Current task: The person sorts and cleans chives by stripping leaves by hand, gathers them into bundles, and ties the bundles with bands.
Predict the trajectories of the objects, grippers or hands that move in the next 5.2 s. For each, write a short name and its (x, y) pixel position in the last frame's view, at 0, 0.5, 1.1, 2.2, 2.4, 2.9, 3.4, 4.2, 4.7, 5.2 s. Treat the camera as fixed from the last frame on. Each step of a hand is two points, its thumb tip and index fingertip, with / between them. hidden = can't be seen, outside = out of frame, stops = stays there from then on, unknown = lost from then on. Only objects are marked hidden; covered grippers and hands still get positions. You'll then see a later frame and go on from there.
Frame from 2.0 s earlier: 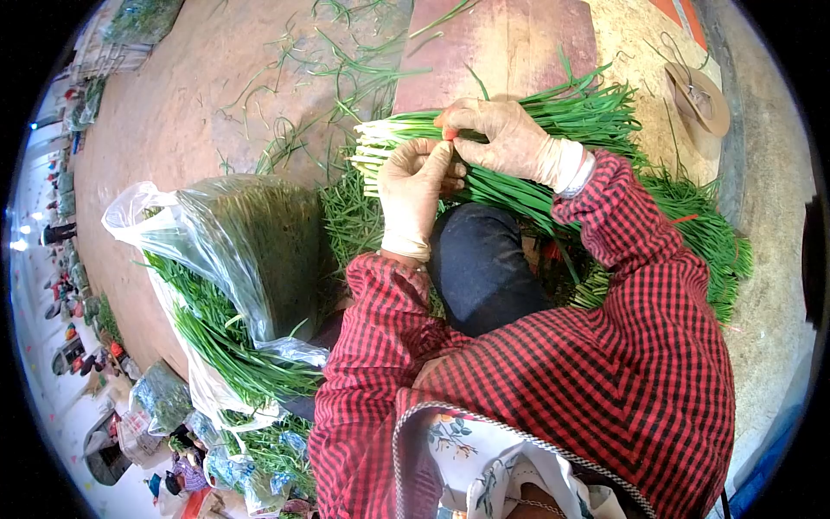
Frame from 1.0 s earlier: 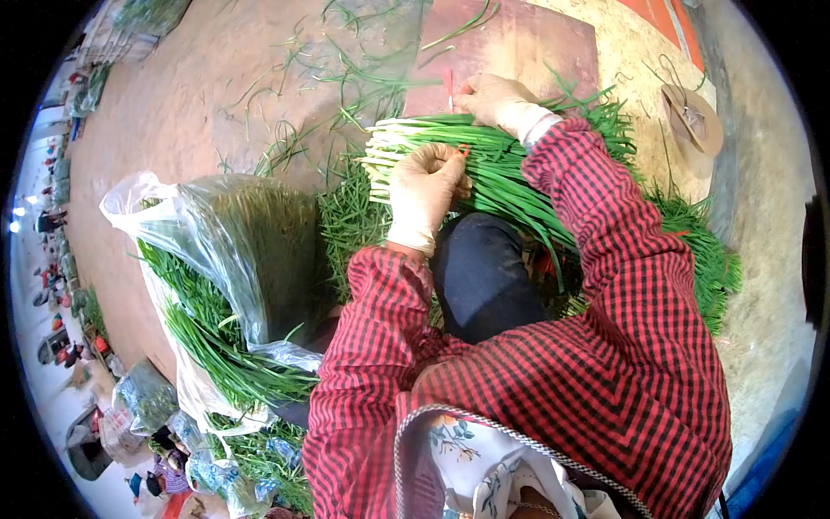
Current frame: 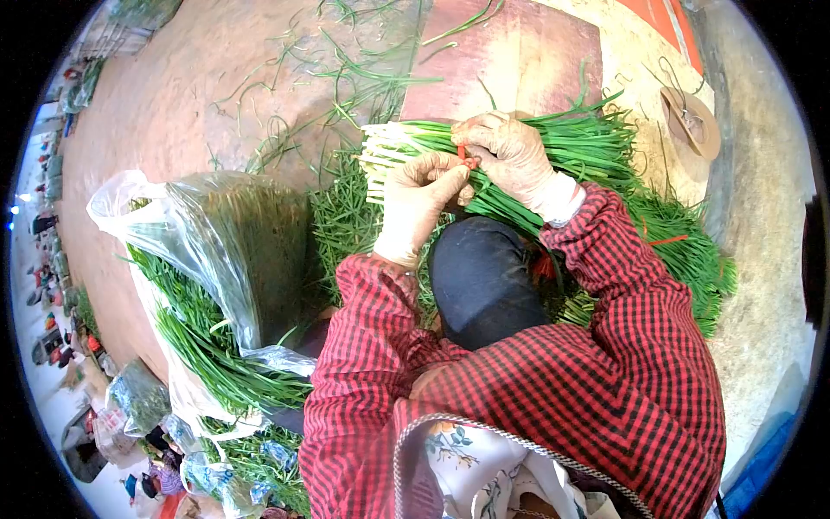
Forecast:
large bundle of chives: (503, 162) (507, 161) (504, 165) (548, 135) (533, 124) (535, 123) (530, 113) (522, 55) (553, 50) (500, 94)
red tie band: (466, 158) (465, 153) (470, 145) (496, 156) (482, 133) (477, 138) (463, 121) (451, 123) (440, 125) (437, 141)
left hand: (465, 168)/(465, 168) (465, 161)/(462, 165) (465, 161)/(464, 164) (484, 194)/(468, 109) (486, 175)/(459, 105) (484, 178)/(457, 111) (487, 171)/(443, 92) (498, 180)/(480, 127) (482, 140)/(443, 90) (464, 189)/(413, 129)
right hand: (469, 147)/(459, 140) (469, 151)/(458, 135) (472, 144)/(467, 136) (492, 143)/(487, 141) (475, 69)/(473, 70) (516, 170)/(512, 182) (582, 326)/(585, 323) (498, 173)/(501, 97) (449, 175)/(434, 151) (465, 170)/(467, 163)

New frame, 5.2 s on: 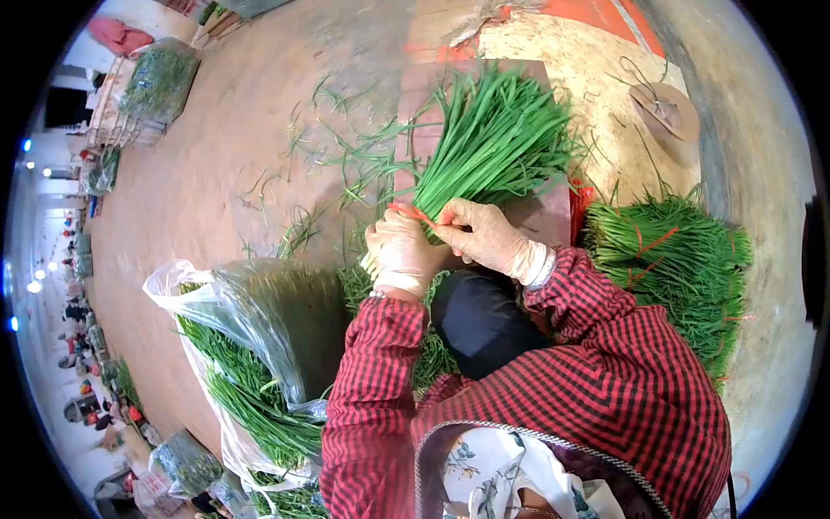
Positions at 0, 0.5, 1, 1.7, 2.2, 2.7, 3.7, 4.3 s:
large bundle of chives: (460, 162) (476, 164) (478, 175) (452, 165) (413, 203) (372, 256) (371, 295) (372, 312)
red tie band: (418, 215) (426, 226) (432, 231) (388, 217) (376, 267) (351, 312) (350, 322) (341, 337)
single chive leaf: hidden hidden hidden hidden hidden hidden (291, 334) (210, 400)
left hand: (449, 249)/(400, 209) (442, 244)/(411, 214) (450, 256)/(414, 200) (427, 238)/(407, 199) (410, 291)/(375, 235) (383, 355)/(343, 303) (378, 374)/(320, 352) (374, 381)/(311, 357)
right hand: (440, 235)/(442, 228) (442, 227)/(428, 216) (456, 238)/(456, 245) (419, 177)/(407, 181) (457, 146)/(453, 149) (371, 305)/(383, 309) (326, 350)/(337, 337) (262, 409)/(256, 385)

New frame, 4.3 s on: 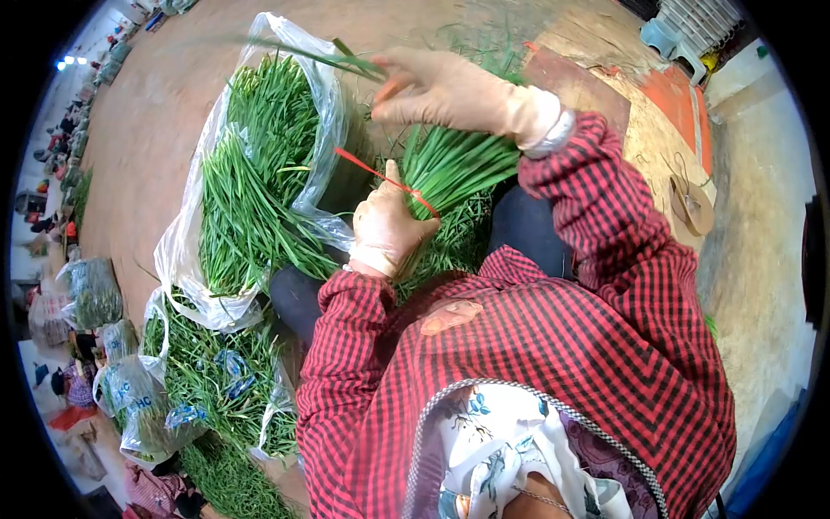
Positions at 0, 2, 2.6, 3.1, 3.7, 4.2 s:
large bundle of chives: (454, 169) hidden (657, 291) (661, 291) (659, 281) (659, 281)
red tie band: (396, 184) hidden (653, 261) stops

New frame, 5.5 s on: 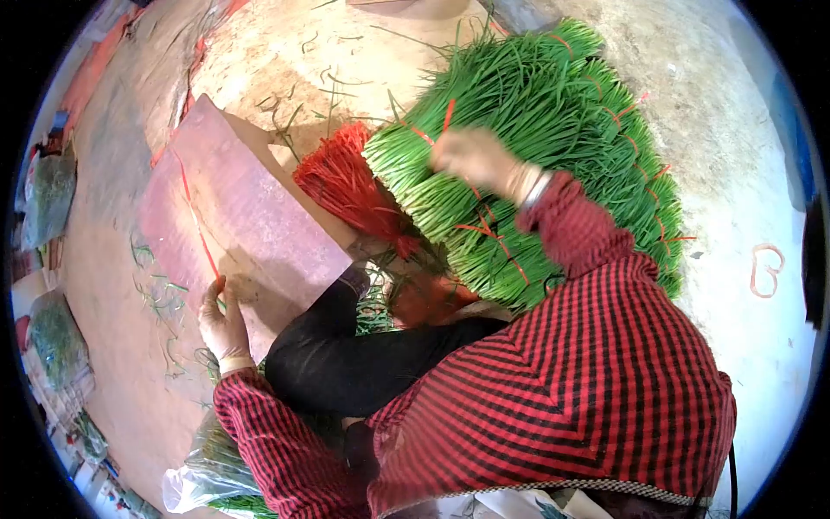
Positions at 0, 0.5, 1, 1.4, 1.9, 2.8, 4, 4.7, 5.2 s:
red tie band: (197, 221) (213, 238) stops
left hand: (228, 288)/(221, 278) (247, 346)/(231, 334) (279, 417)/(267, 406) (283, 420)/(271, 411) (288, 436)/(277, 427) outside outside outside outside
right hand: (438, 161)/(436, 159) (532, 98)/(530, 99) (519, 95)/(520, 106) (512, 78)/(512, 83) (466, 66)/(463, 68) outside/(274, 517) outside outside outside

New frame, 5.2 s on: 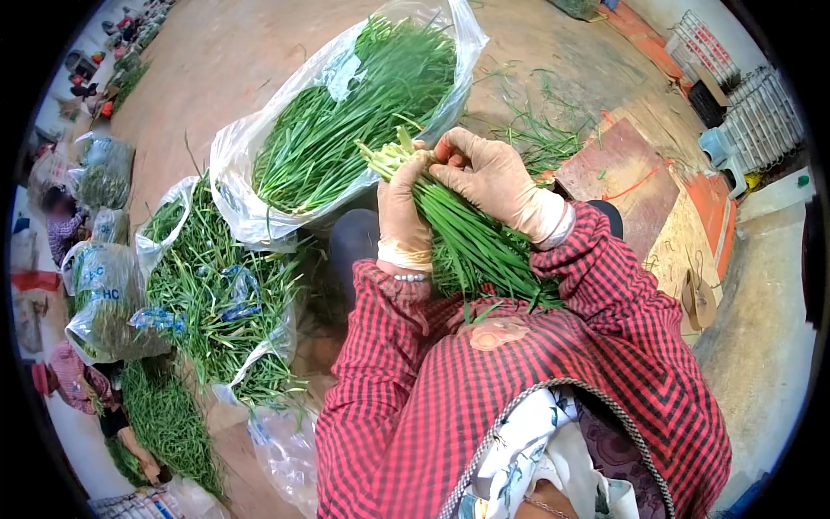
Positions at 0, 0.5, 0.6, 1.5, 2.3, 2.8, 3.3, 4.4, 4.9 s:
small bunch of chives: (460, 227) (426, 221) (419, 217) (501, 249) (482, 228) (502, 214) (515, 211) (632, 192) hidden
left hand: (416, 156)/(420, 143) (379, 152)/(375, 141) (383, 152)/(378, 140) (515, 192)/(513, 169) (510, 190)/(470, 135) (516, 159)/(505, 123) (519, 142)/(503, 112) (311, 197)/(305, 190) (258, 218)/(242, 220)
right hand: (434, 178)/(445, 161) (553, 80)/(552, 81) (569, 72)/(570, 72) (461, 207)/(456, 166) (496, 177)/(497, 179) (510, 187)/(474, 146) (498, 225)/(476, 208) (615, 177)/(630, 169) (435, 84)/(423, 55)

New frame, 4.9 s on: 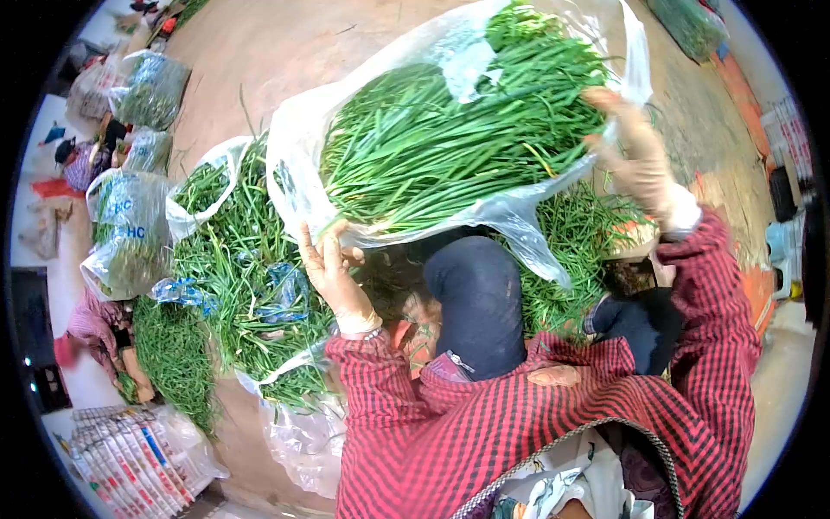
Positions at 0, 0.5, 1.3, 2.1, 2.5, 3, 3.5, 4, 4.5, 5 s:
thick bunch of chives: (454, 175) (424, 167) (434, 171) (448, 179) (486, 111) (670, 119) (650, 340) (604, 299) (617, 292) (626, 290)
left hand: (330, 234)/(306, 222) (332, 225)/(301, 206) (342, 242)/(334, 238) (374, 235)/(387, 214) (372, 250)/(402, 255) (637, 221)/(591, 88) (637, 281)/(652, 284) (611, 287)/(621, 297) (610, 280)/(619, 308) (628, 344)/(629, 339)
right hand: (599, 141)/(598, 98) (370, 206)/(343, 159) (399, 198)/(369, 152) (413, 218)/(384, 165) (464, 139)/(460, 82) (684, 138)/(654, 87) (634, 349)/(643, 303) (585, 278)/(591, 278) (618, 314)/(629, 299) (647, 325)/(625, 310)

